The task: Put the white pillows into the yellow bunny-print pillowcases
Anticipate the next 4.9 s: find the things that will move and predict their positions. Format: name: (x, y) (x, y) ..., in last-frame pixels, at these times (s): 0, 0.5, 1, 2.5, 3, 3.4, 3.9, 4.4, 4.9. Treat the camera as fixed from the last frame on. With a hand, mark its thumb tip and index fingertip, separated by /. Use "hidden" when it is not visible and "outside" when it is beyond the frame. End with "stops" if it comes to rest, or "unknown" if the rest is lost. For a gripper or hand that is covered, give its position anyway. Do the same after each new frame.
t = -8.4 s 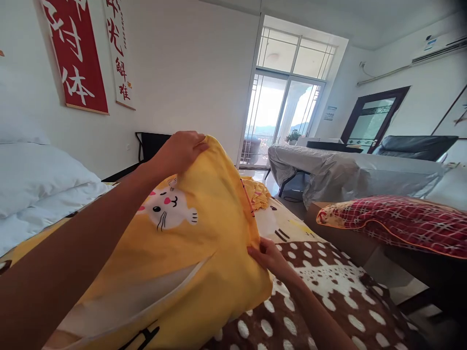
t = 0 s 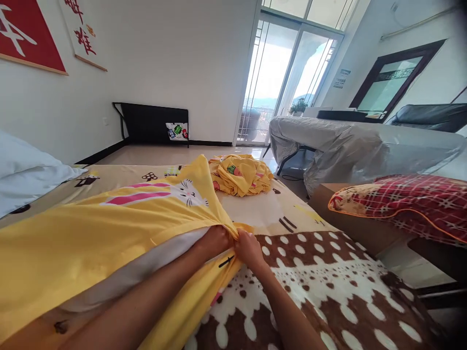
yellow bunny-print pillowcase: (124, 243) (136, 242) (135, 244) (136, 245) (137, 246) stops
white pillow: (139, 269) (162, 263) (173, 262) (174, 258) (174, 258) (177, 259) (177, 258) (182, 257) (178, 261)
right hand: (240, 237)/(234, 236) (237, 226)/(236, 224) (245, 237)/(241, 235) (241, 234)/(239, 234) (242, 236)/(240, 235) (244, 241)/(241, 237) (240, 232)/(239, 231) (235, 224)/(238, 224) (236, 227)/(239, 224)

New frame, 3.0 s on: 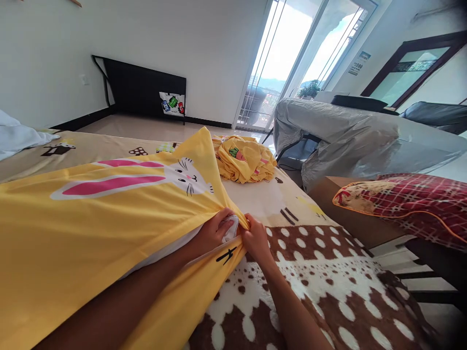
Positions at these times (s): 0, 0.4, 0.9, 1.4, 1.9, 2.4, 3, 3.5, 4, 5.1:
white pillow: (164, 253) (167, 251) (168, 251) (174, 251) (168, 256) (167, 255) (167, 256) (167, 257) (166, 256) (156, 257)
left hand: (235, 222)/(235, 225) (232, 235)/(240, 235) (234, 247)/(240, 253) (233, 233)/(244, 229) (240, 240)/(243, 243) (238, 237)/(242, 238) (237, 236)/(241, 237) (239, 238)/(242, 241) (235, 238)/(241, 237) (227, 225)/(236, 223)
right hand: (244, 229)/(241, 228) (244, 235)/(242, 230) (243, 225)/(241, 224) (239, 218)/(241, 216) stops

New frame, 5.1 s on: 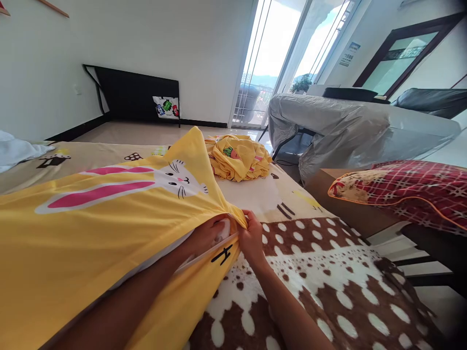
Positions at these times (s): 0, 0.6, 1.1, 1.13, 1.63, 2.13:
white pillow: (153, 260) (150, 261) (147, 260) (147, 261) (147, 261) (142, 261)

